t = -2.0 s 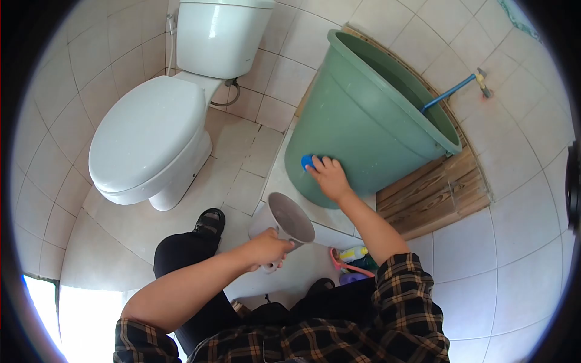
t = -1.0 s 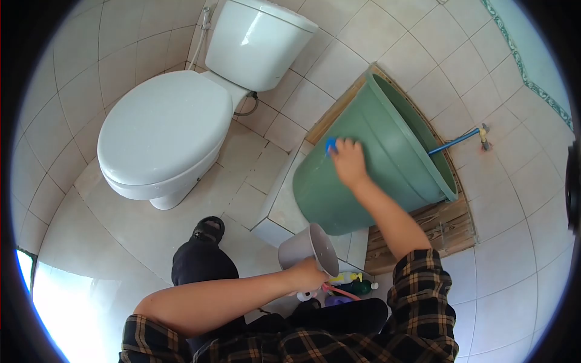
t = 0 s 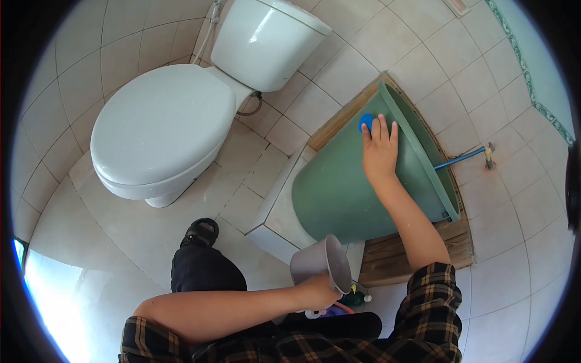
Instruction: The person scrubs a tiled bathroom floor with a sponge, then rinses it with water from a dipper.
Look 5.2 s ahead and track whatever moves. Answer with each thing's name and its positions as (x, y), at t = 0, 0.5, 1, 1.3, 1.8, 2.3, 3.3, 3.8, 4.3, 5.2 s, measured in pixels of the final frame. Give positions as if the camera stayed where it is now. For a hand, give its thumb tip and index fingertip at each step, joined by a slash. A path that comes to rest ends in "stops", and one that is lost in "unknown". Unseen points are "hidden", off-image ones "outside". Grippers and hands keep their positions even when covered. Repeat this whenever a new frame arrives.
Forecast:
blue scrub brush: (366, 123) (308, 172) (315, 176) (319, 179) (341, 227) (374, 233) (372, 217) (371, 213) (370, 227) (369, 235)
grey plastic water dipper: (321, 265) (303, 268) (306, 261) (302, 257) (313, 271) (321, 268) (312, 246) (316, 259) (318, 248) (326, 252)
left hand: (349, 293)/(334, 281) (330, 296)/(322, 294) (332, 285)/(327, 286) (330, 283)/(323, 283) (321, 291)/(307, 289) (317, 283)/(304, 280) (306, 257)/(296, 256) (318, 255)/(306, 259) (321, 245)/(307, 249) (323, 264)/(315, 263)
right hand: (368, 134)/(369, 120) (313, 171)/(317, 166) (317, 152)/(319, 150) (323, 186)/(324, 180) (351, 237)/(346, 229) (376, 238)/(381, 233) (367, 223)/(369, 222) (364, 213)/(366, 211) (366, 229)/(368, 226) (362, 241)/(364, 238)

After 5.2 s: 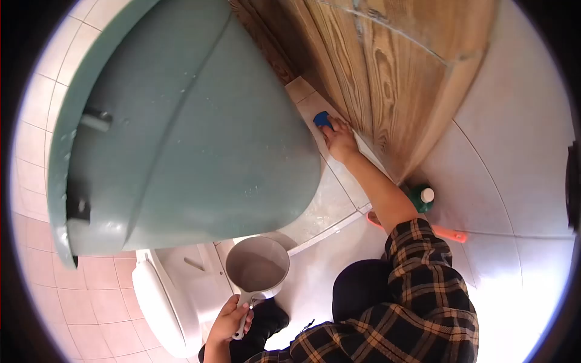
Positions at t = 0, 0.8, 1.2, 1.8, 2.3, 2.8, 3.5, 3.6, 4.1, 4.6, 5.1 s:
blue scrub brush: (323, 121) (335, 197) (332, 182) (328, 161) (324, 163) (353, 156) (348, 128) (305, 68) (353, 131) (327, 86) (310, 56)
grey plastic water dipper: (258, 269) (298, 279) (327, 239) (263, 292) (244, 269) (228, 285) (236, 315) (237, 315) (244, 313) (249, 315) (257, 321)
left hand: (247, 304)/(249, 302) (269, 303)/(274, 308) (277, 213)/(279, 235) (233, 321)/(246, 318) (226, 314)/(234, 307) (219, 328)/(229, 322) (236, 335)/(241, 330) (236, 336)/(242, 329) (238, 332)/(243, 329) (246, 331)/(249, 330) (255, 336)/(261, 334)
right hand: (328, 138)/(324, 131) (346, 214)/(337, 203) (357, 201)/(354, 186) (337, 175)/(333, 161) (330, 178)/(327, 166) (357, 175)/(351, 165) (359, 141)/(351, 127) (334, 106)/(324, 84) (372, 156)/(357, 137) (353, 122)/(335, 98) (339, 85)/(321, 55)

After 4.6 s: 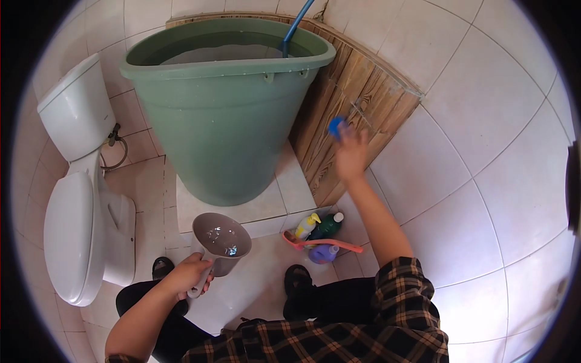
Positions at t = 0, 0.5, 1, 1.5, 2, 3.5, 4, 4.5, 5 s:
blue scrub brush: (338, 128) (341, 115) (328, 112) (316, 127) (307, 134) (355, 100) (388, 124) (371, 161) (354, 178)
grey plastic water dipper: (221, 243) (226, 250) (220, 237) (215, 231) (197, 211) (226, 224) (216, 241) (209, 247) (203, 249)
left hand: (210, 261)/(209, 264) (219, 267)/(218, 271) (220, 256)/(221, 260) (217, 251)/(220, 255) (202, 245)/(198, 248) (215, 247)/(215, 248) (198, 254)/(196, 261) (190, 260)/(191, 268) (185, 262)/(185, 271)
right hand: (339, 146)/(338, 134) (344, 129)/(344, 116) (332, 118)/(330, 111) (320, 131)/(317, 120) (308, 131)/(307, 123) (357, 126)/(351, 111) (370, 131)/(390, 118) (361, 154)/(384, 155) (349, 168)/(368, 173)

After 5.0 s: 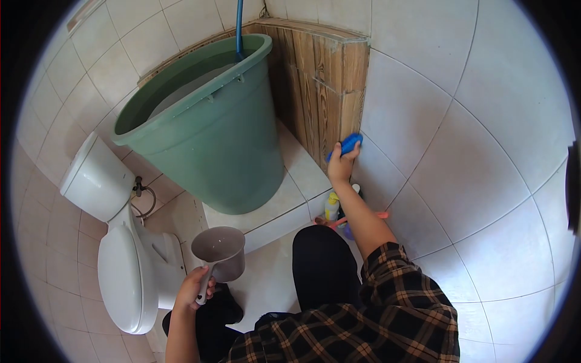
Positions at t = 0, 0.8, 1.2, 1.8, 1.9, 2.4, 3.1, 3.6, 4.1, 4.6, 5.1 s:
blue scrub brush: (347, 146) (341, 105) (341, 146) (342, 159) (339, 143) (340, 158) (350, 91) (354, 174) (361, 184) (365, 160) (365, 206)
grey plastic water dipper: (219, 252) (226, 247) (229, 248) (232, 247) (234, 246) (233, 244) (220, 238) (225, 244) (219, 241) (250, 223) (318, 153)
left hand: (205, 266)/(208, 274) (211, 260)/(213, 269) (214, 259)/(216, 269) (216, 259)/(218, 268) (217, 259)/(218, 267) (217, 258)/(219, 266) (209, 257)/(211, 263) (218, 260)/(221, 267) (216, 258)/(218, 265) (246, 235)/(246, 238) (304, 150)/(305, 160)
right hand: (337, 138)/(359, 136) (329, 107)/(357, 102) (339, 135)/(354, 141) (338, 151)/(350, 156) (336, 142)/(353, 144) (347, 152)/(346, 154) (341, 97)/(359, 80) (359, 178)/(352, 169) (364, 185)/(361, 177) (368, 175)/(365, 155) (369, 215)/(367, 199)

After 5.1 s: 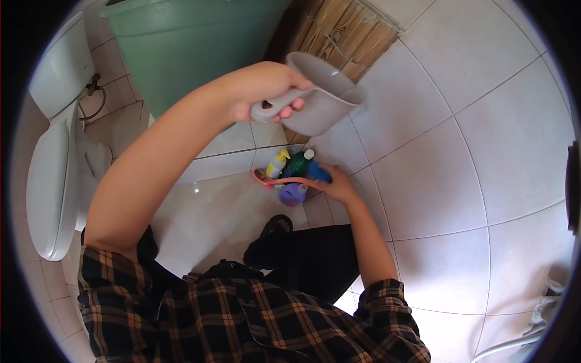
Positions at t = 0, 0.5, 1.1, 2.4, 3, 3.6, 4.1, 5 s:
blue scrub brush: (319, 173) (310, 163) (331, 150) (387, 83) (382, 126) (342, 187) (349, 188) (322, 201)
grey plastic water dipper: (320, 93) (212, 120) (302, 108) (163, 152) (168, 157) (175, 165) (195, 162) (334, 122)
left hand: (306, 83)/(303, 94) (213, 124)/(212, 131) (310, 79)/(306, 83) (149, 174)/(157, 172) (156, 175)/(156, 178) (160, 174)/(159, 181) (185, 172)/(182, 176) (350, 143)/(346, 146)
right hand: (319, 183)/(322, 167) (310, 174)/(312, 158) (332, 163)/(331, 147) (383, 100)/(379, 83) (381, 147)/(375, 131) (351, 196)/(346, 185) (352, 200)/(349, 191) (321, 211)/(327, 197)

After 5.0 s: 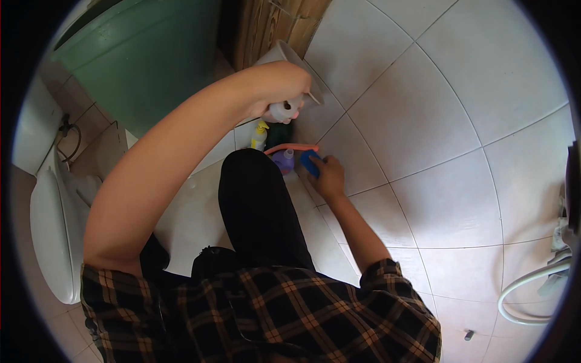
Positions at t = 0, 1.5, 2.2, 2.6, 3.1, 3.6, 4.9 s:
blue scrub brush: (310, 163) (332, 160) (300, 136) (275, 85) (187, 129) (130, 174) (98, 185)
grey plastic water dipper: (289, 73) (149, 164) (146, 163) (134, 170) (106, 200) (75, 253) (93, 248)
left hand: (313, 90)/(310, 95) (124, 177)/(127, 184) (126, 171)/(128, 181) (123, 179)/(125, 186) (92, 209)/(95, 217) (74, 266)/(79, 268) (92, 270)/(98, 269)
right hand: (312, 174)/(314, 158) (342, 176)/(336, 164) (321, 142)/(315, 131) (296, 88)/(291, 77) (208, 130)/(200, 117) (162, 164)/(152, 148) (224, 325)/(233, 319)

